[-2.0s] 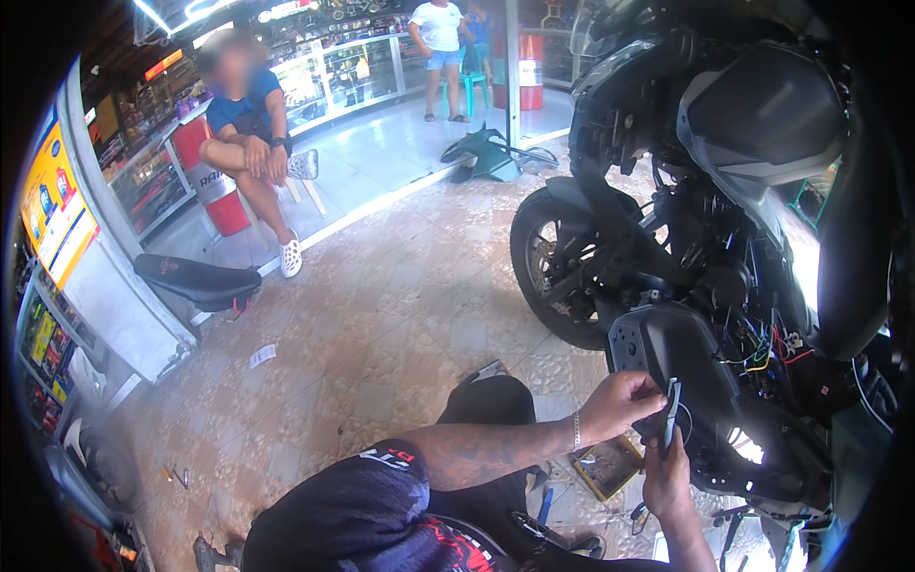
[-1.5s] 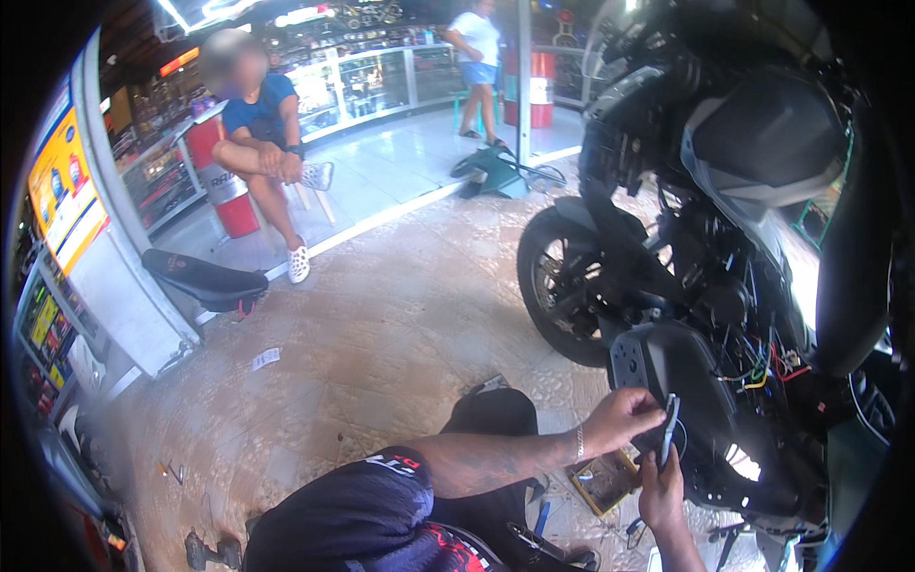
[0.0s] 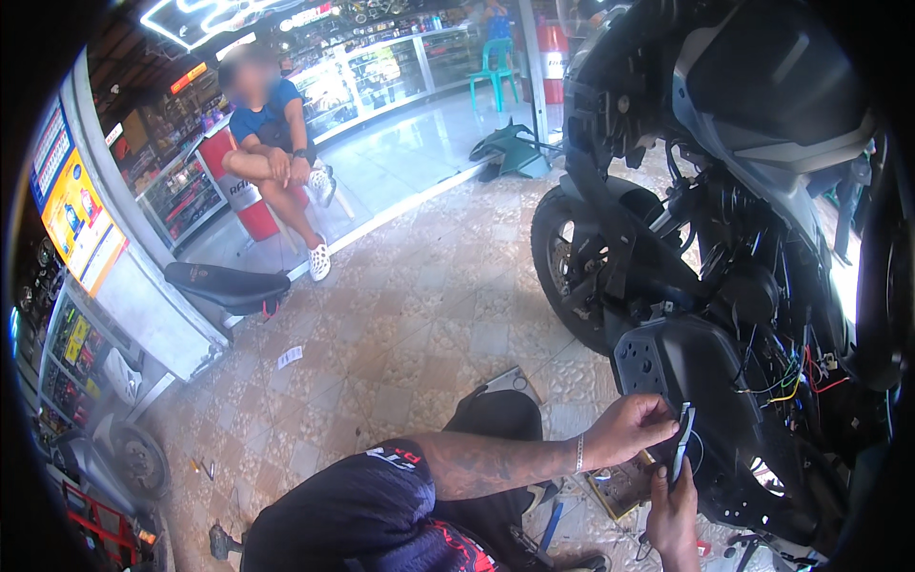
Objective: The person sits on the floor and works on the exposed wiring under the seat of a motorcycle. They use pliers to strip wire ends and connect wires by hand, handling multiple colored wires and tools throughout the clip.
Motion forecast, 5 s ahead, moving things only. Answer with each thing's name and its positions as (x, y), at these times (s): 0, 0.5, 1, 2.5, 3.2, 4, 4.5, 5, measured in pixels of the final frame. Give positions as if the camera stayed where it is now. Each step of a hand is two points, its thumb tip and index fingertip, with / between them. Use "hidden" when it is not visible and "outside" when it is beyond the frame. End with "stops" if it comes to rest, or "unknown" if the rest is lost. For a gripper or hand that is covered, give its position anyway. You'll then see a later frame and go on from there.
right hand: (664, 469)/(663, 463) (661, 469)/(661, 458) (654, 468)/(658, 458) (651, 472)/(658, 463) (649, 470)/(653, 469) (651, 464)/(654, 464) (641, 467)/(655, 454) (648, 466)/(659, 463)

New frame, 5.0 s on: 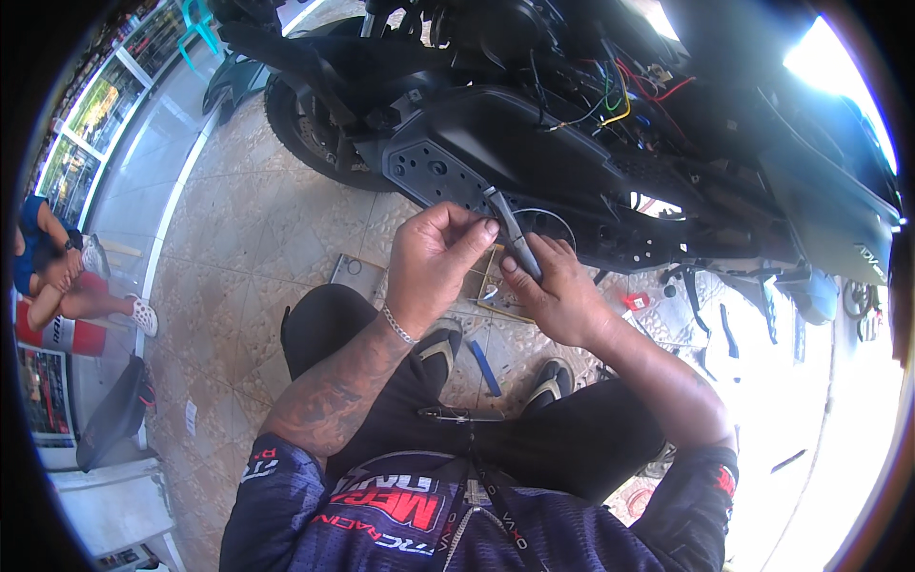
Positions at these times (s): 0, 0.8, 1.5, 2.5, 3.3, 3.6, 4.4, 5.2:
grey-handled pliers: (516, 237) (509, 235) hidden (542, 441) (526, 280) (600, 230) (656, 321) (604, 292)
thin wire with brass ring terminal: (540, 212) (534, 213) (498, 248) (537, 281) hidden hidden (569, 264) (565, 275)
left hand: (490, 225)/(487, 232) (486, 228)/(484, 233) (488, 249)/(484, 249) (521, 266)/(521, 262) (548, 293)/(539, 279) (549, 277)/(549, 263) (561, 280)/(557, 276) (556, 289)/(554, 285)
right hand: (503, 263)/(517, 253) (501, 271)/(510, 273) (589, 409)/(594, 409) (522, 453)/(539, 451) (559, 315)/(560, 290) (561, 278)/(586, 262) (648, 352)/(642, 336) (604, 315)/(613, 336)

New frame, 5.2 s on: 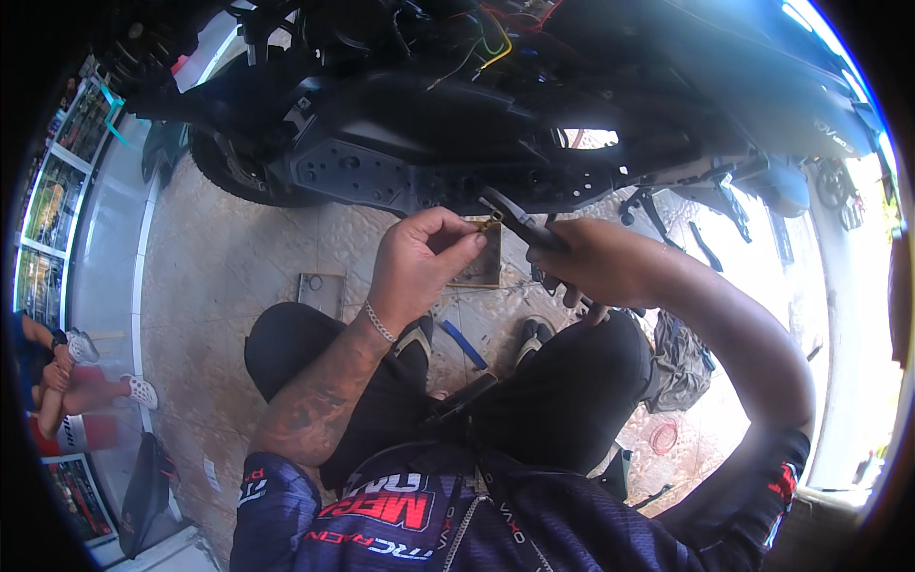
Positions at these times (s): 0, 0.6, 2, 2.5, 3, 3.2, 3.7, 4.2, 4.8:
grey-handled pliers: (529, 229) (526, 232) (577, 315) (577, 325) (590, 333) (595, 329) (574, 310) (556, 321) (559, 336)
thin wire with brass ring terminal: (486, 225) (484, 228) (532, 304) (532, 310) (544, 318) (551, 313) (532, 285) (523, 296) (526, 306)
left hand: (480, 241)/(478, 237) (479, 245)/(473, 242) (517, 318)/(516, 312) (516, 321)/(513, 315) (529, 332)/(525, 324) (537, 322)/(533, 315) (516, 298)/(511, 293) (507, 310)/(502, 305) (508, 317)/(502, 313)
right hand: (532, 251)/(555, 272) (528, 259)/(552, 273) (577, 360)/(585, 354) (573, 364)/(578, 357) (571, 362)/(579, 359) (571, 355)/(576, 345) (552, 335)/(554, 325) (550, 349)/(532, 336) (553, 370)/(533, 359)

